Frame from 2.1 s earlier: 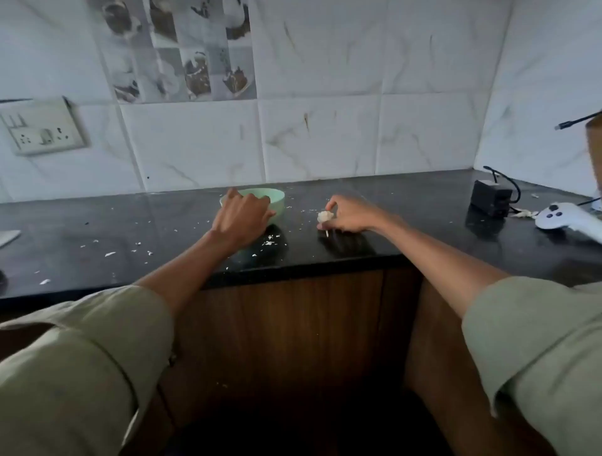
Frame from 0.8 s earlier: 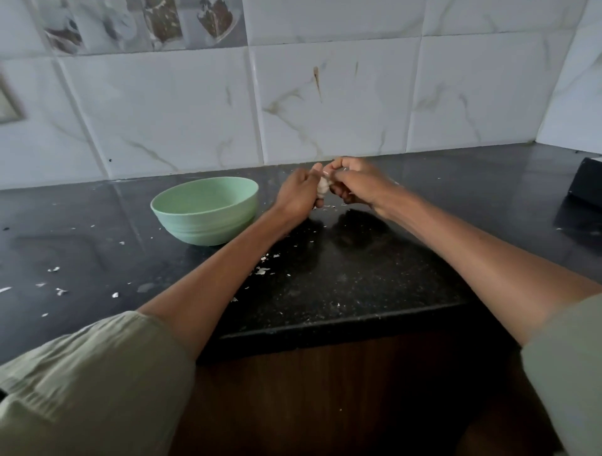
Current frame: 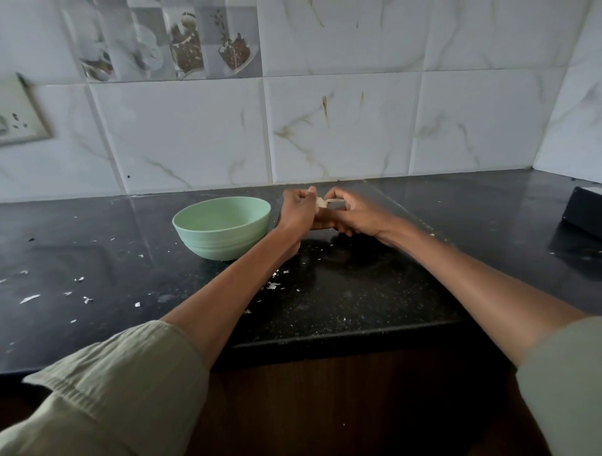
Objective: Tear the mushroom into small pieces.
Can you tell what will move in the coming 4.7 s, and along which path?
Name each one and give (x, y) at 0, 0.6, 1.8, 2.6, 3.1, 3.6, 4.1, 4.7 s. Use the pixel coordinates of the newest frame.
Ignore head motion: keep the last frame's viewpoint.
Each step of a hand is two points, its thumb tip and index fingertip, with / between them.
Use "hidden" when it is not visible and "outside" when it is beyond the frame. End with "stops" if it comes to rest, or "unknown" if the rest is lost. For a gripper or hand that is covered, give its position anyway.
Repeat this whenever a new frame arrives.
small off-white bulb (garlic-like mushroom): (321, 203) (325, 201) hidden hidden hidden (318, 203) (319, 210) (307, 203)
left hand: (312, 188)/(315, 201) (317, 190)/(315, 199) (316, 183)/(320, 196) (319, 187)/(322, 195) (314, 190)/(319, 197) (300, 193)/(311, 197) (299, 197)/(310, 203) (287, 198)/(306, 206)
right hand: (314, 207)/(321, 210) (320, 211)/(319, 204) (321, 169)/(310, 196) (323, 179)/(314, 205) (320, 180)/(316, 211) (317, 187)/(323, 205) (325, 199)/(323, 203) (333, 213)/(318, 196)

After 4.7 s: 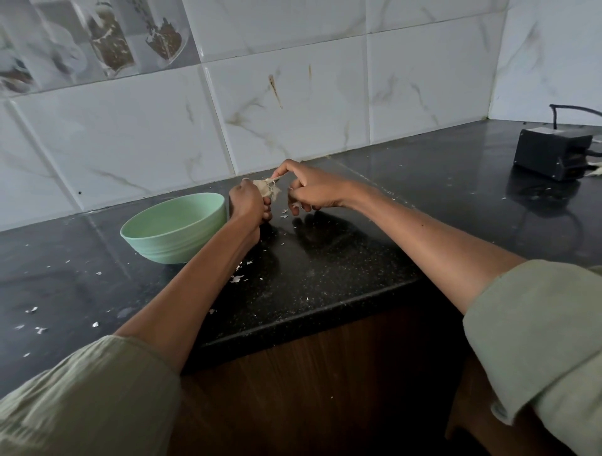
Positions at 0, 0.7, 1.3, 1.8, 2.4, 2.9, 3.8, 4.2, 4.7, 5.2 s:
small off-white bulb (garlic-like mushroom): (266, 189) (288, 178) hidden hidden hidden (267, 176) (244, 181) (261, 182) hidden hidden
left hand: (244, 187)/(266, 193) (278, 163)/(293, 190) (263, 161)/(268, 176) (261, 150)/(265, 163) (266, 153)/(272, 165) (255, 178)/(260, 182) (243, 168)/(250, 183) (251, 172)/(260, 186) (287, 156)/(288, 169) (278, 150)/(279, 164)
right hand: (293, 195)/(276, 180) (283, 160)/(288, 172) (270, 155)/(281, 175) (268, 148)/(265, 172) (278, 153)/(282, 175) (291, 151)/(291, 162) (306, 164)/(297, 170) (286, 175)/(291, 193) (289, 142)/(287, 177) (289, 135)/(292, 175)

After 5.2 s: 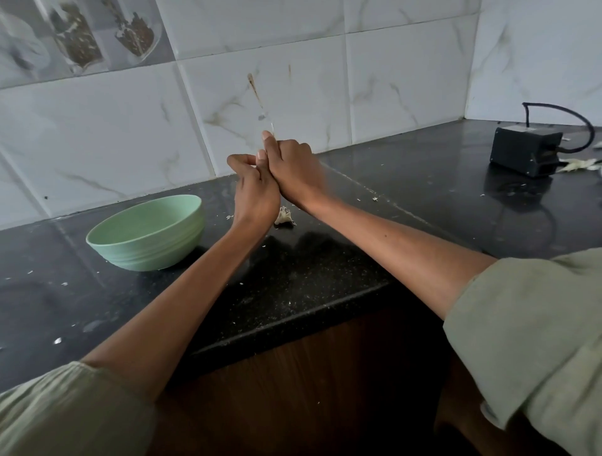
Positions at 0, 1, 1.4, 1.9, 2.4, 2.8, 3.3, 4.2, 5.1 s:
small off-white bulb (garlic-like mushroom): hidden (260, 171) (263, 170) (259, 170) (256, 171) (254, 171) (262, 160) (274, 178) hidden
left hand: (257, 149)/(259, 163) (247, 165)/(256, 170) (251, 166)/(260, 170) (256, 149)/(273, 153) (245, 172)/(262, 177) (242, 175)/(256, 178) (245, 162)/(271, 180) (258, 189)/(274, 196) (246, 161)/(256, 180)
right hand: (268, 133)/(272, 174) (256, 147)/(261, 176) (260, 145)/(266, 177) (259, 143)/(258, 172) (249, 158)/(256, 183) (254, 150)/(262, 175) (248, 153)/(251, 172) (267, 160)/(281, 175) (252, 154)/(259, 189)

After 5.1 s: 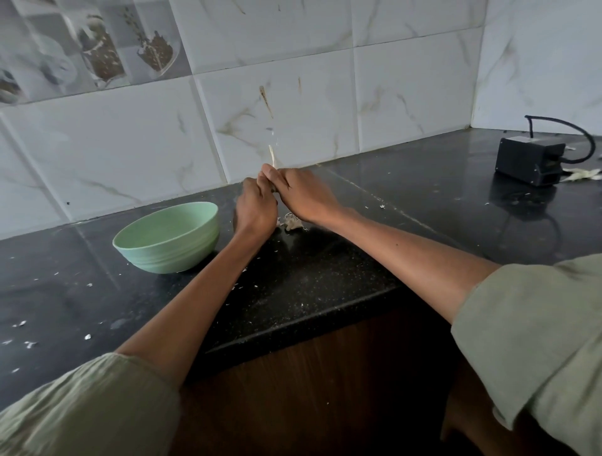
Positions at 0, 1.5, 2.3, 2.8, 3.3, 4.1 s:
left hand: (260, 170)/(268, 188) (249, 167)/(269, 194) (254, 164)/(270, 194) (250, 163)/(270, 189) (243, 177)/(255, 183) (252, 166)/(267, 198)
right hand: (266, 164)/(271, 197) (269, 159)/(278, 184) (278, 170)/(288, 194) (263, 174)/(268, 176) (262, 178)/(268, 178) (268, 174)/(267, 180)

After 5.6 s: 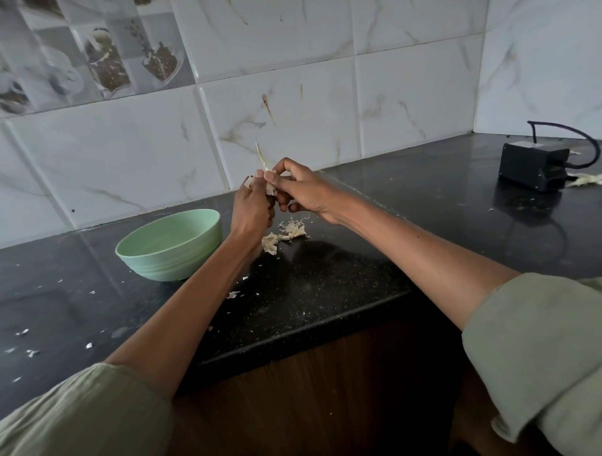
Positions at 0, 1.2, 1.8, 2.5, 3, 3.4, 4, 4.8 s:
left hand: (257, 172)/(273, 191) (258, 179)/(270, 204) (261, 182)/(265, 208) (272, 183)/(282, 203) (261, 171)/(269, 189) (258, 176)/(277, 189) (251, 183)/(263, 196) (259, 178)/(267, 193)
right hand: (265, 173)/(274, 182) (286, 176)/(287, 186) (310, 165)/(310, 173) (274, 179)/(279, 188) (269, 173)/(270, 190) (265, 178)/(276, 191) (263, 176)/(273, 191) (280, 183)/(282, 194)

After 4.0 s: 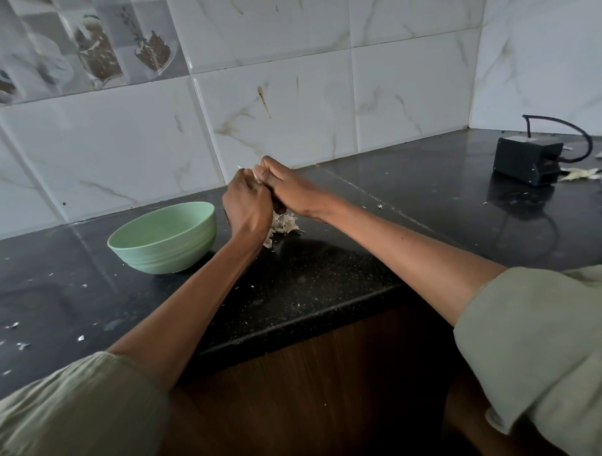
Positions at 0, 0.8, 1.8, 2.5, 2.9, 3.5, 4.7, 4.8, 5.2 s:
small off-white bulb (garlic-like mushroom): (257, 178) (265, 183) (256, 184) (271, 185) (274, 183) hidden (273, 183) stops
left hand: (246, 176)/(258, 189) (254, 171)/(262, 186) (242, 173)/(257, 185) (262, 171)/(269, 185) (268, 171)/(274, 195) (264, 188)/(280, 192) (266, 169)/(269, 183) stops
right hand: (259, 169)/(268, 183) (275, 176)/(277, 187) (278, 181)/(295, 189) (283, 164)/(296, 179) (268, 161)/(266, 173) (282, 202)/(294, 208) (273, 174)/(277, 183) (271, 176)/(277, 185) (270, 180)/(278, 179)

